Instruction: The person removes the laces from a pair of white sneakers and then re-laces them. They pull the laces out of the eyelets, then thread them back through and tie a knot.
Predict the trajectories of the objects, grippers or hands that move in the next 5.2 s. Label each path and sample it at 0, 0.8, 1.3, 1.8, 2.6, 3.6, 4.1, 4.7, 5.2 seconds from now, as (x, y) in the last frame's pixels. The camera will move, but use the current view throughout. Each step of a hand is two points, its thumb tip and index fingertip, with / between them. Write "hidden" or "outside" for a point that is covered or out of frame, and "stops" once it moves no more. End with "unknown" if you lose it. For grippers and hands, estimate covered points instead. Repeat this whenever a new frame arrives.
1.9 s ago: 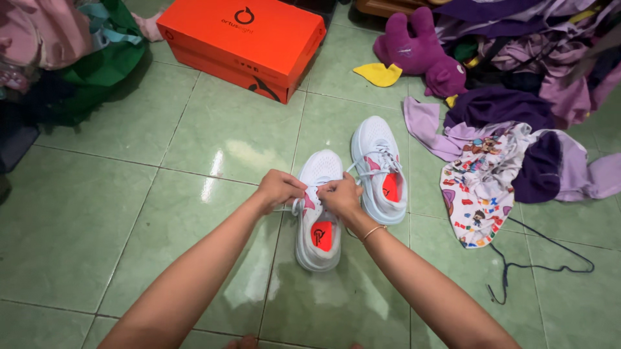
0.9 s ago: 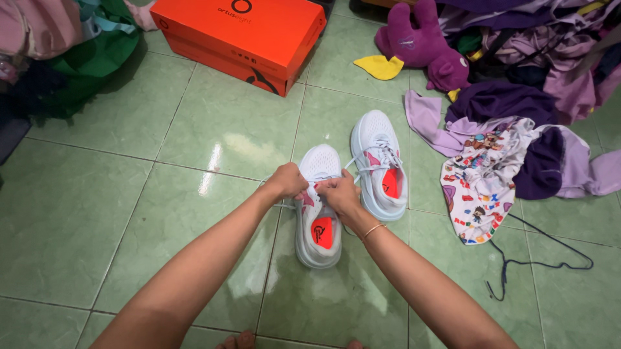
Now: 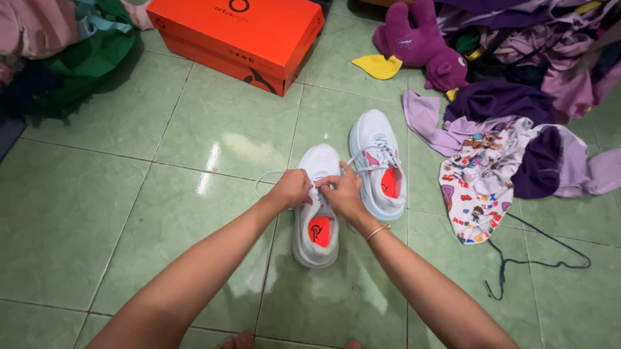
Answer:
white shoelace: (312, 185) (328, 183) (334, 186) (338, 187) (334, 185) (329, 180) (376, 150) (370, 154) (414, 138)
left hand: (312, 184)/(306, 189) (319, 185)/(322, 180) (327, 194)/(325, 185) (327, 188)/(326, 187) (329, 188)/(327, 183) (344, 225)/(330, 199) (345, 226)/(330, 200) (346, 228)/(334, 201) (301, 213)/(297, 191)
right hand: (321, 190)/(320, 185) (338, 178)/(338, 174) (338, 191)/(347, 185) (349, 197)/(353, 182) (343, 183)/(344, 181) (352, 161)/(347, 157) (466, 55)/(452, 55) (477, 11)/(474, 9) outside/(619, 35)

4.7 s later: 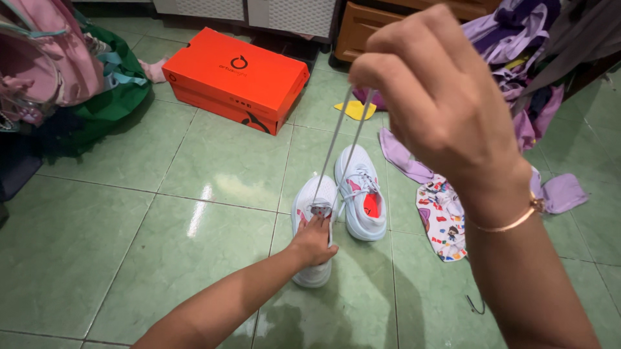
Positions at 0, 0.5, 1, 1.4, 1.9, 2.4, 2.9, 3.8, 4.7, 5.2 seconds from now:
white sneaker with orange insole: (313, 227) (301, 228) (310, 228) (310, 228) (312, 237) stops
white shoelace: (341, 153) (375, 150) (372, 160) (341, 194) (323, 219) (325, 213) (322, 211) (318, 212) (321, 217) (324, 220)
left hand: (336, 247)/(325, 223) (296, 229)/(292, 210) (371, 191)/(351, 148) (246, 162)/(259, 191) (191, 206)/(196, 226) (320, 216)/(317, 211) (312, 210)/(313, 209) (307, 205)/(309, 205) (287, 222)/(285, 222) (304, 218)/(305, 217)
right hand: (391, 74)/(385, 74) (480, 80)/(477, 85) (400, 90)/(398, 88) (500, 124)/(500, 124) (480, 199)/(478, 196) (329, 217)/(334, 211) (337, 213)/(338, 205) (335, 212)/(339, 212) (339, 226)/(337, 229) (335, 229)/(330, 236)

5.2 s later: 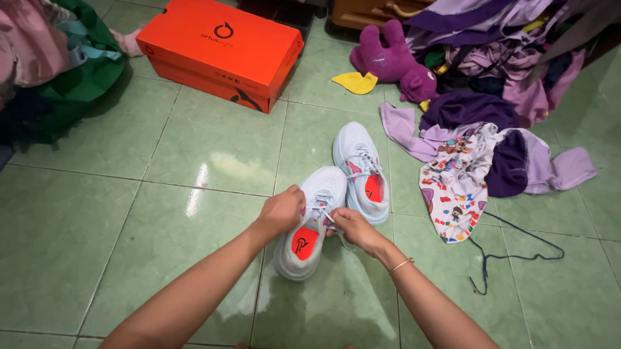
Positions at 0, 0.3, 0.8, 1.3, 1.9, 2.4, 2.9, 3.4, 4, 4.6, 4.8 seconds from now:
left hand: (300, 208)/(301, 206) (297, 209)/(299, 209) (292, 215)/(294, 216) (310, 219)/(309, 196) (258, 197)/(257, 182) (296, 201)/(304, 202) (316, 218)/(310, 217) (320, 218)/(318, 218) (323, 218)/(321, 217) (322, 219)/(322, 216) (321, 214)/(323, 213)
right hand: (333, 218)/(328, 225) (339, 217)/(331, 224) (343, 219)/(326, 221) (324, 222)/(339, 202) (370, 208)/(365, 206) (338, 212)/(334, 208) (329, 215)/(331, 211) (330, 211)/(334, 211) (333, 212)/(335, 205) (330, 207)/(333, 203) (328, 208)/(332, 204)

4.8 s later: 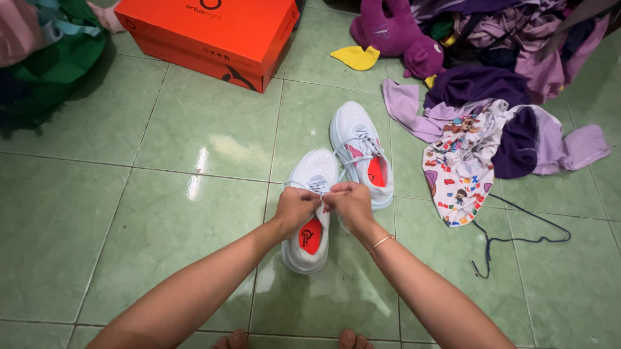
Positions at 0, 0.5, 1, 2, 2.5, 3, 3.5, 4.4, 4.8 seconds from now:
white shoelace: (319, 190) (307, 187) (308, 189) (301, 197) (302, 192) (308, 188) (313, 187) (312, 186) (309, 187)
left hand: (319, 199)/(321, 198) (281, 197)/(291, 169) (296, 203)/(303, 177) (296, 184)/(303, 198) (292, 199)/(296, 202) (300, 197)/(296, 201) (307, 204)/(305, 199) (307, 201)/(304, 204) (302, 193)/(296, 194)
right hand: (327, 193)/(331, 189) (317, 202)/(319, 196) (314, 202)/(311, 200) (310, 205)/(304, 196) (313, 205)/(315, 198) (313, 203)/(311, 199) (313, 205)/(313, 201) (313, 204)/(316, 201) (313, 203)/(311, 195)

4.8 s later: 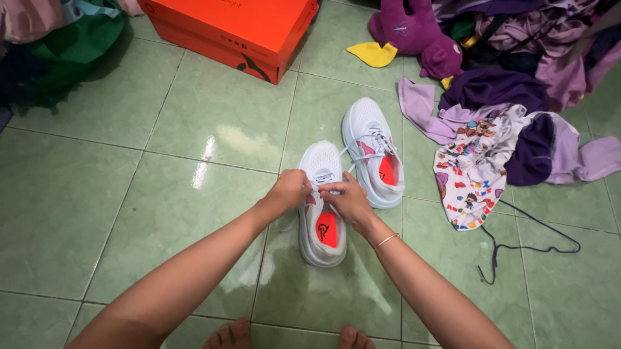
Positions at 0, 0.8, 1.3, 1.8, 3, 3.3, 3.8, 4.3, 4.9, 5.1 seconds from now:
white shoelace: (319, 180) (318, 176) (317, 179) (319, 179) (318, 177) (317, 179) (337, 186) (335, 185) (330, 181) (328, 177)
left hand: (312, 186)/(307, 187) (311, 195)/(305, 191) (307, 187)/(304, 187) (308, 202)/(308, 190) (310, 193)/(309, 185) (316, 190)/(318, 184) (322, 194)/(324, 188) (324, 189)/(318, 189) (324, 190)/(322, 184) (323, 184)/(321, 182)
right hand: (323, 196)/(322, 188) (321, 194)/(323, 190) (319, 192)/(320, 197) (318, 191)/(322, 196) (321, 197)/(318, 190) (323, 192)/(319, 184) (356, 178)/(353, 171) (351, 199)/(350, 183) (347, 193)/(347, 187) (344, 191)/(341, 184)

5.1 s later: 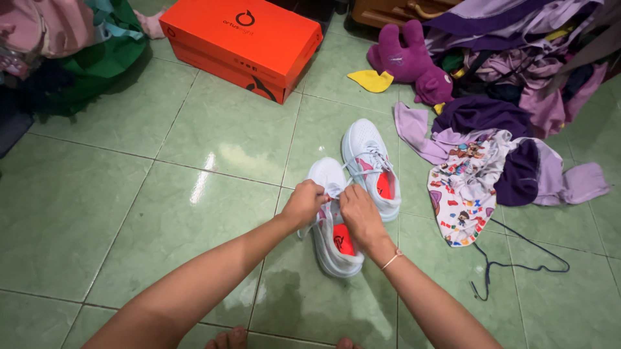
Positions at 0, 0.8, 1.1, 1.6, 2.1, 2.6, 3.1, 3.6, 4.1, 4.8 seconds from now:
white sneaker with orange insole: (334, 218) (343, 218) (327, 208) (331, 206) (332, 194) (332, 199) (333, 203) stops
white shoelace: (333, 192) (329, 187) (330, 186) (326, 187) (349, 168) (400, 144) (418, 144) (365, 145) (351, 144) (340, 183)
left hand: (328, 198)/(325, 197) (337, 213)/(340, 208) (325, 193)/(328, 193) (352, 243)/(347, 212) (344, 247)/(359, 211) (342, 254)/(356, 224) (337, 221)/(339, 204) (358, 231)/(360, 205) (349, 216)/(352, 208) (254, 138)/(278, 142)
right hand: (348, 205)/(345, 198) (340, 203)/(339, 197) (338, 189)/(333, 173) (344, 181)/(341, 179) (379, 137)/(378, 134) (472, 59)/(475, 66) (542, 78)/(527, 81) (399, 85)/(394, 85) (372, 96)/(371, 95) (557, 81)/(554, 82)

